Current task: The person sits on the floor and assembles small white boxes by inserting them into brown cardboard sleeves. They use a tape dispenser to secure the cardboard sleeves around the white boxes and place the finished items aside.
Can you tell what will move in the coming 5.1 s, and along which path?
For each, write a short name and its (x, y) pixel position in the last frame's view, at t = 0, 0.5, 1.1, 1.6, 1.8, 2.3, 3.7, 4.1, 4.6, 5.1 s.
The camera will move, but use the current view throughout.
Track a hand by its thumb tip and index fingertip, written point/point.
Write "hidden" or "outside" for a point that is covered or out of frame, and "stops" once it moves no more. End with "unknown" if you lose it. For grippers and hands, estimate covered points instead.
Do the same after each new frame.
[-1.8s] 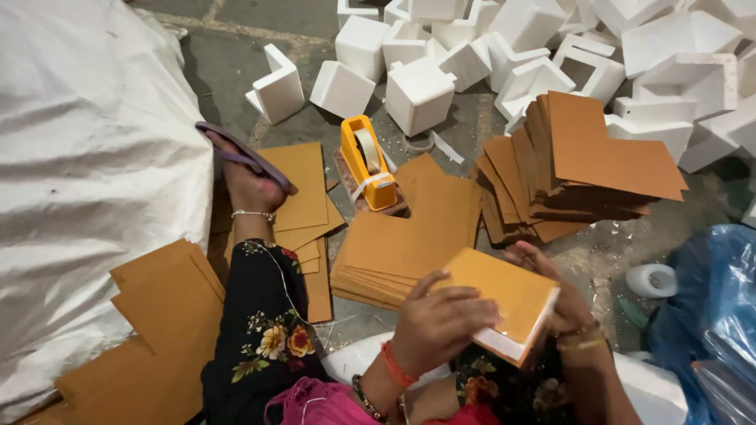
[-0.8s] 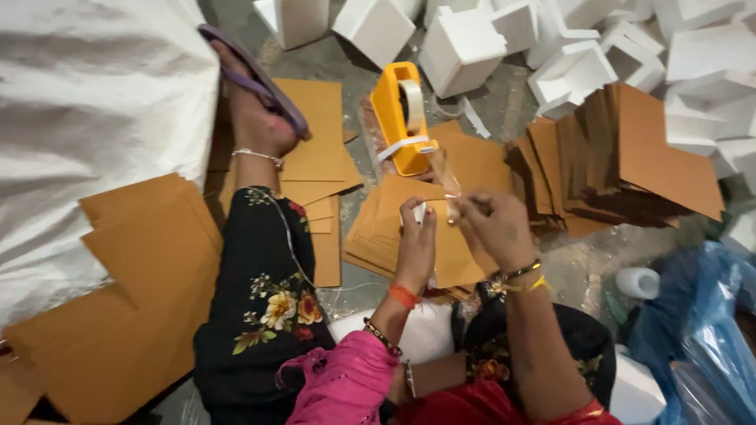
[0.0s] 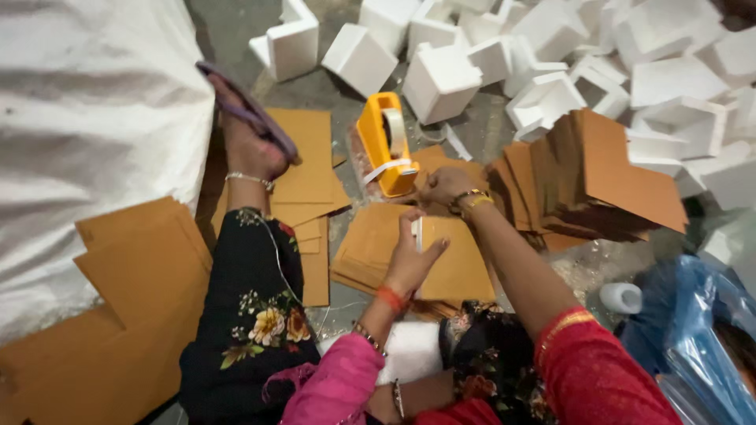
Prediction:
white foam corner covered in brown cardboard: (452, 257) (493, 316) hidden hidden hidden hidden hidden hidden hidden hidden
white foam corner piece: (441, 83) (441, 83) (441, 83) (434, 78) (420, 89) (482, 121) (447, 261) (438, 260) (418, 251) (430, 250)
L-shaped orange-brown cardboard sheet: (622, 177) (622, 177) (622, 177) (622, 177) (622, 177) (622, 177) (622, 177) (622, 177) (567, 184) (419, 285)
L-shaped tan cardboard sheet: (380, 236) (380, 236) (380, 236) (380, 236) (380, 236) (426, 249) (402, 235) (389, 236) (459, 209) (459, 209)
left hand: (447, 240)/(425, 216) (490, 379)/(517, 338) (412, 260)/(404, 241) (401, 259)/(397, 235) (399, 259)/(396, 236) (384, 265)/(389, 243) (401, 243)/(387, 226) (429, 254)/(424, 214) (407, 246)/(400, 204) (418, 233)/(415, 211)
right hand: (423, 194)/(433, 197) (487, 299)/(476, 245) (568, 40)/(569, 30) (449, 113)/(458, 62) (432, 125)/(432, 90) (498, 166)/(501, 147) (461, 238)/(462, 208) (548, 217)/(590, 179) (542, 238)/(553, 216) (425, 320)/(418, 277)

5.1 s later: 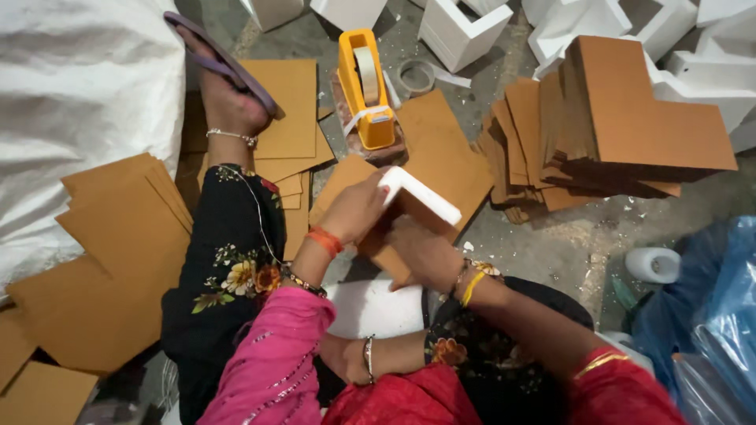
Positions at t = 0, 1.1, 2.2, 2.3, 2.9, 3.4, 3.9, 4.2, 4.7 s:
white foam corner piece: (413, 207) (378, 194) (369, 169) (363, 167) (382, 221) (372, 194) (364, 185) stops
L-shaped orange-brown cardboard sheet: (399, 242) (385, 224) (388, 205) (388, 203) (386, 211) (385, 218) (382, 219) (382, 216) (387, 213)
L-shaped tan cardboard sheet: (431, 159) (417, 172) (370, 154) (368, 152) (395, 201) (345, 199) (352, 166) stops
left hand: (386, 188)/(387, 164) (383, 211)/(351, 158) (365, 182)/(361, 149) (362, 185)/(362, 151) (376, 238)/(394, 227) (316, 188)/(323, 172) (376, 184)/(375, 161) stops
right hand: (398, 279)/(393, 235) (417, 182)/(415, 188) (392, 166)/(392, 137) (397, 131)/(397, 137) (436, 190)/(438, 179) (420, 190)/(426, 166) (393, 101)/(393, 108) (415, 187)/(419, 196) (393, 129)/(395, 140)

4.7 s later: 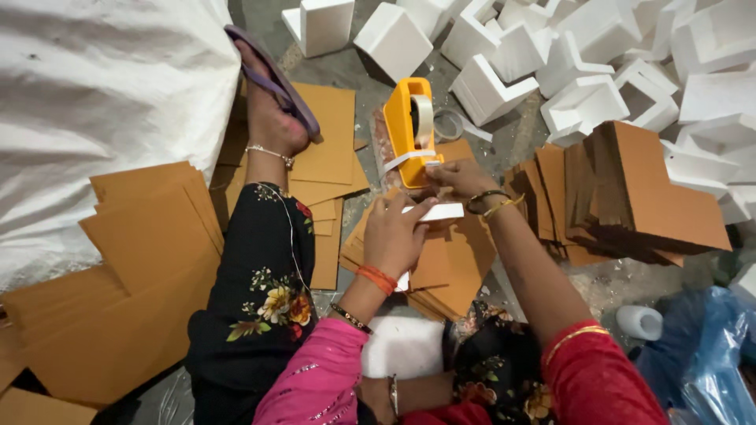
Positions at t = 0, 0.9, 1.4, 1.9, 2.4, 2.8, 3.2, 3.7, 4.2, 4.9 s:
white foam corner piece: (429, 220) (434, 225) (437, 225) (433, 217) (435, 215) (454, 265) (476, 242) (437, 261) (451, 248) (454, 236)
L-shaped orange-brown cardboard sheet: (433, 253) (434, 241) (436, 261) (435, 253) (436, 252) (454, 258) (470, 262) hidden hidden hidden
L-shaped tan cardboard sheet: (396, 201) (406, 199) (413, 202) (426, 220) (437, 236) (447, 249) (444, 254) (440, 261) (453, 250) (462, 236)
left hand: (424, 226)/(436, 201) (407, 230)/(399, 208) (439, 225)/(443, 206) (435, 220)/(432, 198) (431, 225)/(435, 198) (453, 286)/(474, 276) (439, 239)/(425, 201) (420, 236)/(401, 210) (432, 219)/(423, 205) (434, 211)/(430, 199)
right hand: (431, 172)/(428, 181) (461, 237)/(469, 212) (439, 152)/(435, 152) (451, 228)/(461, 241) (432, 170)/(431, 181) (465, 240)/(459, 230) (503, 232)/(477, 218) (450, 159)/(442, 153) (453, 219)/(450, 218) (465, 213)/(460, 212)

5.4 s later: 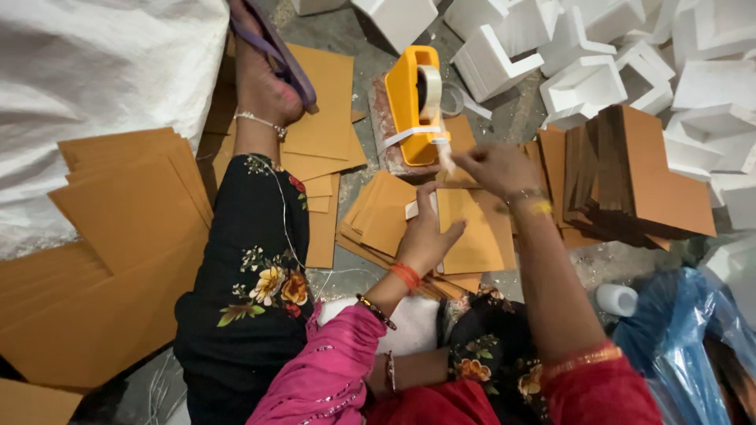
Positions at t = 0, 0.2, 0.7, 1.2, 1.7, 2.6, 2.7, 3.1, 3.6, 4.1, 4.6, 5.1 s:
white foam corner piece: (464, 229) (453, 225) (484, 288) (614, 106) hidden hidden hidden hidden hidden hidden hidden hidden
white foam corner piece: (496, 64) (496, 64) (496, 64) (496, 64) (501, 58) (524, 269) (498, 268) (476, 273) (439, 264) (452, 262) (463, 260) (451, 253)
L-shaped tan cardboard sheet: (474, 230) (461, 225) (496, 307) (611, 119) hidden hidden hidden hidden hidden hidden hidden hidden
L-shaped orange-brown cardboard sheet: (659, 183) (659, 183) (659, 183) (659, 183) (659, 183) (659, 183) (659, 183) (659, 183) (657, 188) (604, 195) (428, 278) (432, 277)
L-shaped tan cardboard sheet: (396, 210) (396, 210) (396, 210) (396, 210) (396, 210) (396, 210) (396, 210) (399, 230) (497, 214) stops
left hand: (462, 222)/(435, 187) (458, 216)/(431, 181) (478, 335)/(499, 279) (425, 267)/(423, 238) (400, 236)/(395, 210) (398, 254)/(390, 220) (392, 249)/(373, 213) (414, 245)/(392, 226) (411, 266)/(414, 216) (429, 255)/(423, 212) (437, 240)/(430, 215) (425, 257)/(416, 216)
right hand: (457, 160)/(472, 165) (429, 155)/(440, 167) (490, 278)/(487, 224) (565, 221)/(558, 213) (479, 69)/(494, 48) (550, 250)/(571, 231) (509, 244)/(526, 222) (482, 255)/(496, 227) (626, 221)/(707, 189) (600, 266)/(628, 232) (448, 311)/(437, 276) (524, 294)/(514, 287)

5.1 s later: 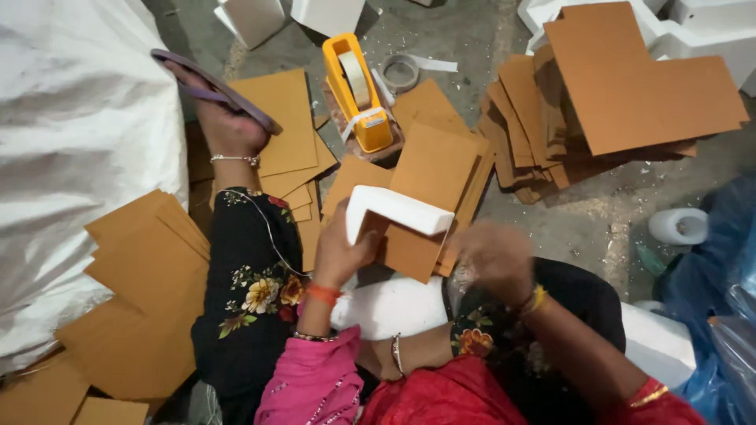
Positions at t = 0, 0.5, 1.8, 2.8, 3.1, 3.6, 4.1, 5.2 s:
white foam corner piece: (397, 222) (378, 203) (365, 192) (379, 178) (376, 205) (363, 185) (378, 188) (381, 194)
L-shaped orange-brown cardboard sheet: (405, 248) (390, 228) (391, 222) (390, 195) (396, 230) (399, 213) (408, 215) (401, 207)
L-shaped tan cardboard sheet: (419, 177) (377, 172) (334, 176) (346, 153) (357, 175) (328, 171) (349, 172) (348, 173)
left hand: (374, 232)/(356, 196) (363, 221)/(337, 181) (358, 212)/(360, 174) (334, 219)/(317, 185) (374, 200)/(361, 173) (372, 187)/(367, 162) (376, 193)/(371, 168) (353, 219)/(337, 204)
right hand: (459, 244)/(453, 240) (419, 183)/(413, 189) (384, 139)/(394, 143) (438, 185)/(446, 164) (428, 195)/(423, 171) (414, 133)/(416, 148) (394, 185)/(395, 152) (443, 203)/(444, 168)

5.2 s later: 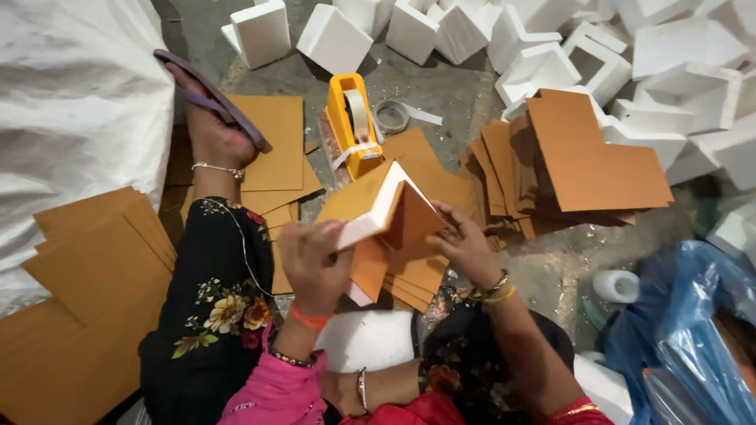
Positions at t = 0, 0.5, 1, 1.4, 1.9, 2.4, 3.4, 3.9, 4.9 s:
white foam corner piece: (380, 224) (381, 229) (380, 223) (383, 225) (388, 235) (473, 308) (409, 250) (404, 247) (410, 270)
L-shaped orange-brown cardboard sheet: (392, 240) (386, 264) (386, 258) (389, 260) (390, 264) (495, 351) hidden hidden hidden
L-shaped tan cardboard sheet: (354, 201) (356, 205) (359, 207) (361, 208) (364, 210) (464, 277) (414, 248) (411, 246) (418, 288)
left hand: (356, 244)/(344, 227) (388, 226)/(384, 208) (384, 215)/(377, 204) (382, 215)/(383, 211) (376, 239)/(391, 216) (429, 307)/(428, 281) (384, 227)/(376, 213) (407, 233)/(380, 204) (403, 306)/(401, 243)
right hand: (432, 240)/(435, 209) (427, 189)/(415, 179) (424, 219)/(425, 232) (385, 232)/(386, 198) (400, 195)/(396, 199) (472, 267)/(462, 240) (397, 227)/(412, 212) (377, 172)/(391, 179) (426, 236)/(420, 202)

